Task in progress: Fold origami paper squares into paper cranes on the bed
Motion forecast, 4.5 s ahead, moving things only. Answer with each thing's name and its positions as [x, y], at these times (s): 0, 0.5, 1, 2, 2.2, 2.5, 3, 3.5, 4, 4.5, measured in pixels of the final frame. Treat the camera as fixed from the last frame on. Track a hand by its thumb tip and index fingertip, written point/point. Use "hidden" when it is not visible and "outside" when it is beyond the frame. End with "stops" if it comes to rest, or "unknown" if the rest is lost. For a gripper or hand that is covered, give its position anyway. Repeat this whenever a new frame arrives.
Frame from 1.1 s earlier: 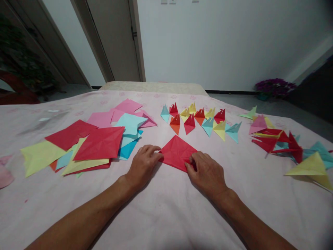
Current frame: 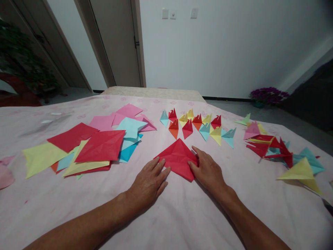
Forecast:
red origami paper square: [180, 158] [185, 167] [184, 167] [184, 173] [184, 173] [184, 174] [176, 168] [178, 169] [183, 172] [182, 172]
left hand: [166, 182]/[171, 169] [171, 187]/[175, 173] [169, 185]/[176, 171] [165, 176]/[171, 166] [166, 175]/[170, 165] [166, 177]/[170, 165] [169, 185]/[173, 165] [168, 169]/[167, 165] [182, 166]/[182, 153] [178, 165]/[179, 150]
right hand: [192, 161]/[193, 147] [193, 159]/[191, 156] [184, 156]/[184, 154] [194, 166]/[177, 162] [194, 166]/[178, 162] [193, 166]/[180, 164] [180, 173]/[177, 159] [186, 177]/[179, 166] [187, 178]/[181, 170] [189, 178]/[183, 170]

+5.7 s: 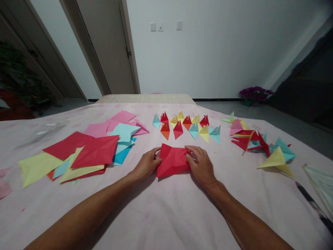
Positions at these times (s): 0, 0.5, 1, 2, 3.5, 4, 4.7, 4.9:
red origami paper square: [174, 160] [173, 163] [174, 168] [173, 168] [172, 170] [171, 173] stops
left hand: [162, 158]/[163, 149] [162, 167]/[166, 160] [168, 183]/[167, 162] [165, 173]/[164, 158] [162, 164]/[162, 154] [163, 163]/[165, 150] [163, 166]/[166, 153] [161, 163]/[165, 152]
right hand: [189, 155]/[186, 148] [183, 157]/[188, 142] [183, 155]/[190, 142] [177, 157]/[177, 156] [180, 158]/[174, 156] [181, 162]/[173, 160] [179, 168]/[173, 166] [183, 171]/[177, 172]

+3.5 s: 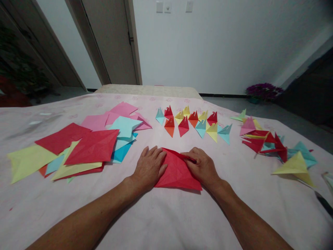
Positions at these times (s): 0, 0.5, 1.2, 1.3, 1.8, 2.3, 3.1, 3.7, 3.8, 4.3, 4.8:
red origami paper square: [177, 172] [176, 175] [175, 175] [175, 173] [175, 166] [182, 162] [187, 156] [187, 157] [187, 157] [184, 157] [187, 159]
left hand: [166, 164]/[167, 153] [167, 164]/[170, 149] [168, 166]/[171, 152] [165, 163]/[169, 151] [159, 157]/[167, 150] [166, 157]/[169, 152] [168, 151]/[168, 152] [171, 155]/[176, 155] [171, 156]/[176, 155] [172, 160]/[178, 156] [181, 177]/[185, 156]
right hand: [187, 158]/[180, 155] [188, 163]/[178, 161] [186, 170]/[179, 167] [190, 174]/[184, 174] [189, 175]/[182, 175] [192, 175]/[180, 166] [192, 161]/[200, 173] [195, 164]/[196, 152] [195, 164]/[196, 148] [192, 166]/[186, 159] [196, 164]/[187, 156]

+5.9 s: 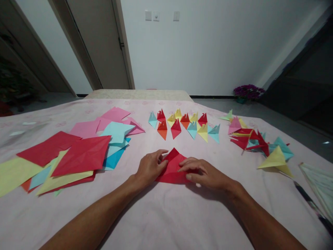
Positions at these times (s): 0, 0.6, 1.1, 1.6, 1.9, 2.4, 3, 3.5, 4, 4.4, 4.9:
red origami paper square: [174, 168] [177, 162] [179, 162] [179, 164] [178, 167] [177, 171] [177, 172] [175, 171] [177, 163] [182, 159] [184, 153]
left hand: [166, 160]/[168, 151] [162, 161]/[162, 144] [171, 173]/[171, 158] [171, 173]/[170, 156] [169, 166]/[167, 152] [167, 162]/[166, 150] [167, 160]/[167, 150] [166, 160]/[168, 149] [162, 157]/[168, 150] [167, 158]/[170, 151] [166, 152]/[169, 151]
right hand: [187, 175]/[178, 173] [186, 156]/[194, 141] [184, 154]/[188, 142] [185, 155]/[182, 150] [186, 157]/[179, 151] [188, 160]/[175, 153] [191, 164]/[175, 156] [191, 170]/[178, 164] [192, 168]/[182, 167] [192, 168]/[180, 160] [189, 158]/[191, 166]

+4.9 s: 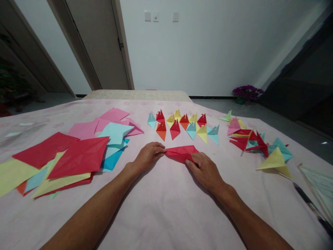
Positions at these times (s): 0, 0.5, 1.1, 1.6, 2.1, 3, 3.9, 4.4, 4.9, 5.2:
red origami paper square: [183, 154] [184, 154] [185, 154] [186, 155] [183, 151] [184, 155] [185, 156] [177, 162] [176, 168] [175, 168]
left hand: [165, 154]/[168, 152] [166, 152]/[166, 152] [167, 150]/[165, 152] [170, 155]/[177, 152] [182, 176]/[183, 157] [184, 178]/[187, 158] [174, 159]/[173, 150] [168, 153]/[169, 144] [163, 159]/[158, 142] [162, 157]/[157, 142]
right hand: [188, 160]/[190, 167] [190, 161]/[199, 170] [191, 159]/[198, 168] [194, 160]/[199, 168] [185, 160]/[182, 155] [190, 158]/[188, 151] [190, 163]/[191, 159] [194, 176]/[186, 181] [187, 153]/[188, 144] [184, 156]/[187, 143]

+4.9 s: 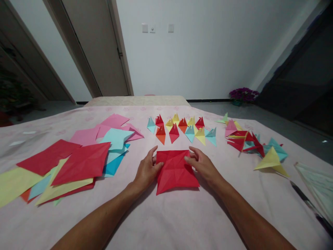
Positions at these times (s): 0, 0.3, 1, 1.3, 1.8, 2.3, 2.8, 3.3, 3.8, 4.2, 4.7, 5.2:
red origami paper square: [176, 170] [175, 170] [174, 174] [173, 176] [171, 178] [171, 178] [169, 176] [168, 177] [167, 175] [169, 171] [172, 175] [175, 177]
left hand: [163, 162]/[158, 146] [162, 160]/[157, 146] [164, 167]/[166, 160] [162, 165]/[164, 158] [161, 163]/[164, 155] [160, 162]/[163, 154] [152, 162]/[153, 160] [160, 168]/[160, 165] [156, 177]/[156, 174] [160, 171]/[159, 173] [166, 179]/[165, 177] [166, 180]/[174, 170]
right hand: [186, 155]/[187, 147] [184, 158]/[186, 146] [184, 164]/[175, 157] [182, 165]/[172, 160] [184, 172]/[170, 165] [185, 172]/[171, 165] [181, 174]/[171, 169] [175, 176]/[165, 167] [173, 175]/[166, 169] [174, 177]/[166, 173] [175, 183]/[170, 181] [187, 174]/[178, 180]

